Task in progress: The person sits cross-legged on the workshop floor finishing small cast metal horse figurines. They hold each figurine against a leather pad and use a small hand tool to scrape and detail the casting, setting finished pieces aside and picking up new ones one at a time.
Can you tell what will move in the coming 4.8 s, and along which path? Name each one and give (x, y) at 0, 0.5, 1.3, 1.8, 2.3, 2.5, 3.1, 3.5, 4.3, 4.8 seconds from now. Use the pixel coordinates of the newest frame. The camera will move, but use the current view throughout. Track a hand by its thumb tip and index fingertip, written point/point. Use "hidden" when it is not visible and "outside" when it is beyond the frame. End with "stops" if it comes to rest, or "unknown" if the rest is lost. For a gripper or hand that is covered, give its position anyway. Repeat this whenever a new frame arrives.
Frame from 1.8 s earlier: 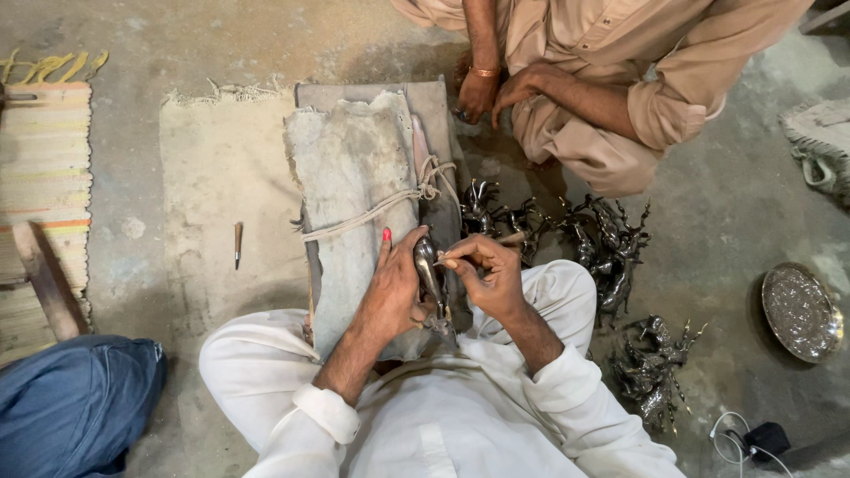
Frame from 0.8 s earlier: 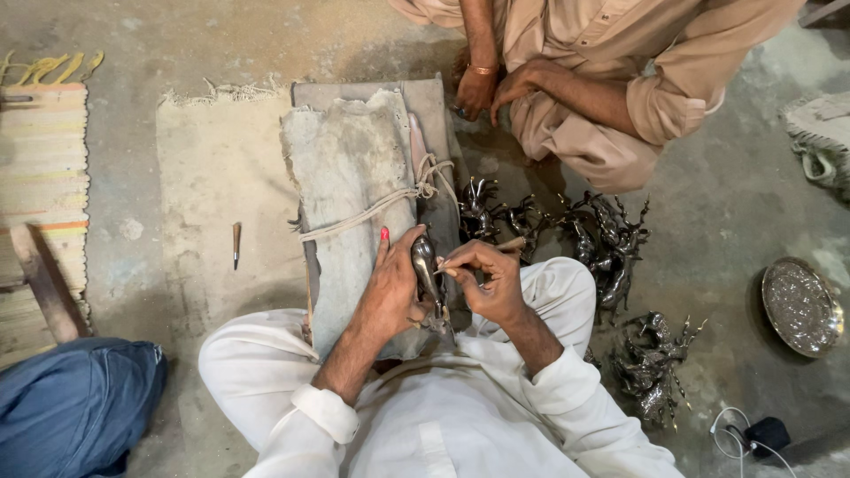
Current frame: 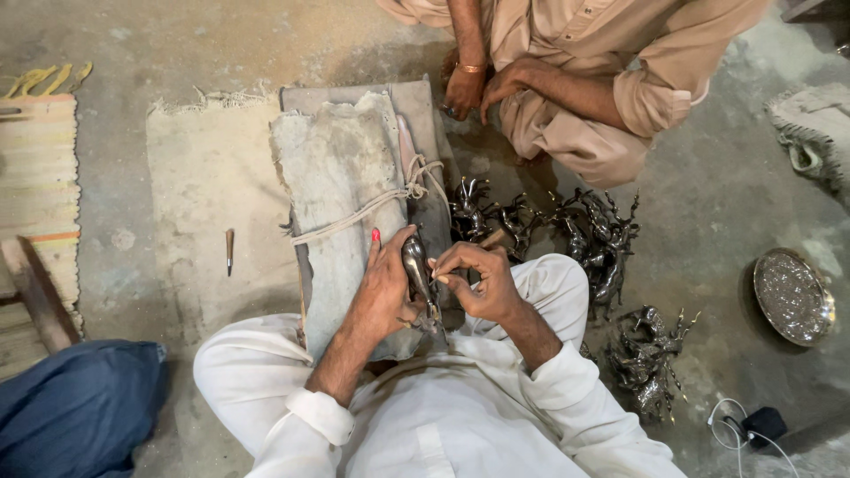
wooden-handled scraping tool: (469, 256) (512, 235) (456, 233) (458, 237) (462, 243) (462, 244) (466, 250) (468, 257) (443, 226) (462, 231)
left hand: (414, 304)/(405, 228) (419, 305)/(405, 226) (418, 303)/(406, 225) (418, 305)/(403, 228) (418, 307)/(404, 227) (417, 307)/(404, 227) (415, 303)/(404, 227) (416, 306)/(402, 228) (427, 309)/(401, 229) (435, 317)/(422, 241)
right hand: (449, 277)/(442, 273) (515, 233)/(514, 231) (437, 235)/(435, 232) (435, 241)/(435, 240) (436, 254)/(437, 250) (436, 257)/(437, 253) (437, 264)/(438, 261) (442, 272)/(439, 272) (412, 250)/(414, 211) (438, 239)/(446, 209)

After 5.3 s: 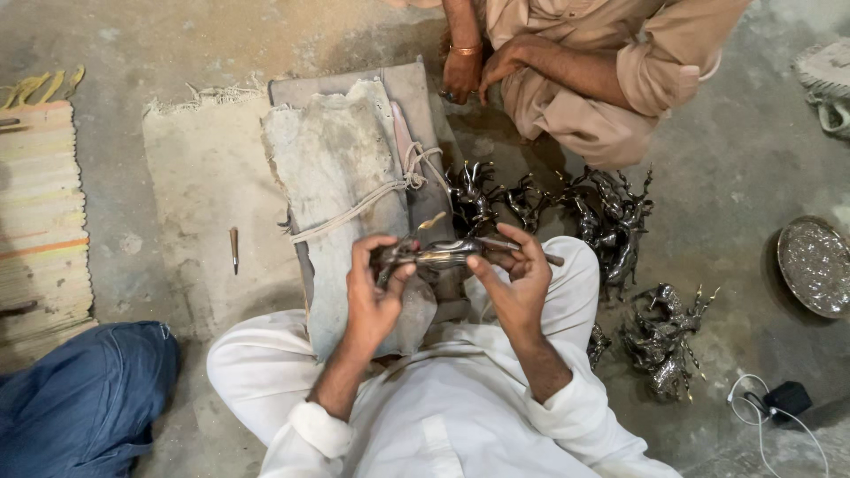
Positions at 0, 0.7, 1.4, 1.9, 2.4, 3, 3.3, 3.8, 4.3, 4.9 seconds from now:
wooden-handled scraping tool: (518, 250) (479, 246) (472, 233) (477, 239) (480, 246) (483, 249) (485, 254) (488, 259) (480, 240) (476, 232)
left hand: (411, 265)/(393, 241) (418, 228)/(415, 208) (411, 231)/(411, 210) (411, 232)/(410, 210) (407, 232)/(412, 210) stops
right hand: (472, 261)/(499, 225) (453, 251)/(452, 245) (445, 244)/(443, 235) (448, 252)/(448, 249) (453, 261)/(452, 258) (456, 265)/(453, 261) (464, 272)/(455, 267) (468, 278)/(458, 276) (453, 249)/(452, 245) (449, 244)/(447, 240)

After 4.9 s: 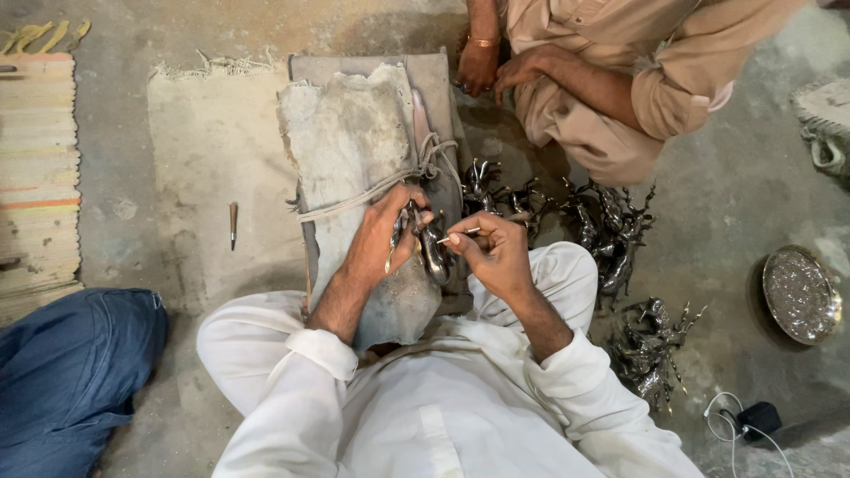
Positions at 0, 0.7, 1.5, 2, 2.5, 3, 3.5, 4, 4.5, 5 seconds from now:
dark metal horse figurine: (428, 246) (426, 244) (427, 244) (427, 244) (428, 245) (427, 243) (409, 238) (413, 242) (417, 244) (422, 248)
wooden-handled scraping tool: (482, 228) (483, 240) (486, 244) (487, 250) (487, 255) (477, 246) (460, 211) (463, 232) (464, 233) (468, 239)
left hand: (411, 223)/(419, 199) (418, 218)/(417, 202) (422, 218)/(417, 202) (421, 217)/(417, 203) (411, 221)/(414, 203) (421, 217)/(416, 203) (375, 284)/(394, 268) (407, 280)/(405, 273) stops
right hand: (454, 237)/(453, 233) (455, 248)/(456, 246) (458, 258)/(458, 255) (463, 267)/(458, 264) (471, 274)/(462, 273) (426, 289)/(457, 222) (445, 255)/(428, 188) (429, 238)/(432, 228) (431, 234)/(434, 227) (439, 244)/(440, 238)

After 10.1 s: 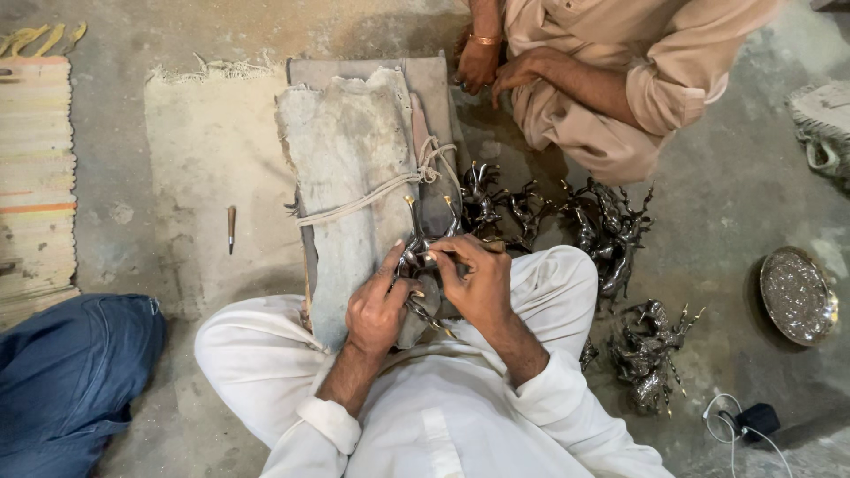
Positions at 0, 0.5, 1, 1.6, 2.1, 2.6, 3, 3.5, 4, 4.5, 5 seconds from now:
dark metal horse figurine: (420, 256) (425, 254) (424, 255) (424, 257) (422, 256) (423, 256) (424, 253) (451, 255) (469, 236) (540, 208) (408, 245)
wooden-handled scraping tool: (465, 250) (477, 266) (443, 295) (464, 270) (460, 269) (461, 274) (464, 278) (486, 269) (518, 253) (602, 236) (453, 242)
left hand: (407, 284)/(408, 287) (400, 288)/(409, 285) (391, 301)/(397, 285) (421, 311)/(407, 305) (418, 314)/(405, 309) (417, 312)/(401, 312) (416, 312)/(405, 307) (405, 295)/(398, 285) (414, 288)/(390, 253) (438, 284)/(430, 255) (410, 264)/(391, 222)
right hand: (434, 252)/(436, 243) (447, 268)/(446, 260) (423, 318)/(428, 301) (438, 271)/(440, 262) (434, 268)/(433, 260) (434, 278)/(433, 275) (435, 310)/(440, 266) (441, 292)/(472, 244) (502, 251)/(510, 224) (579, 235)/(608, 213) (451, 240)/(447, 222)

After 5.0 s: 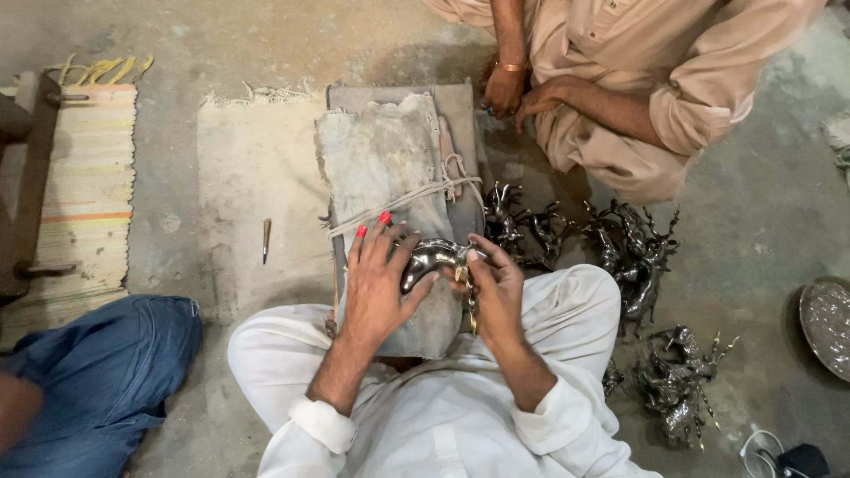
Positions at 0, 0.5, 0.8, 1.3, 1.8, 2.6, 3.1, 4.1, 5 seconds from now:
wooden-handled scraping tool: (475, 258) (487, 257) (482, 251) (479, 251) (479, 257) (482, 257) (486, 263) (476, 238) (469, 247)
left hand: (433, 277)/(416, 236) (434, 285)/(409, 231) (431, 285)/(413, 239) (431, 287)/(413, 241) (432, 286)/(414, 242) (433, 285)/(415, 241) (431, 286)/(417, 240) (428, 292)/(423, 244) (427, 293)/(425, 244)
right hand: (473, 256)/(470, 238) (459, 260)/(459, 251) (455, 256)/(459, 246) (450, 253)/(453, 246) (452, 260)/(453, 252) (453, 257)/(457, 249) (458, 268)/(458, 261) (461, 263)/(457, 257) (442, 258)/(442, 247)

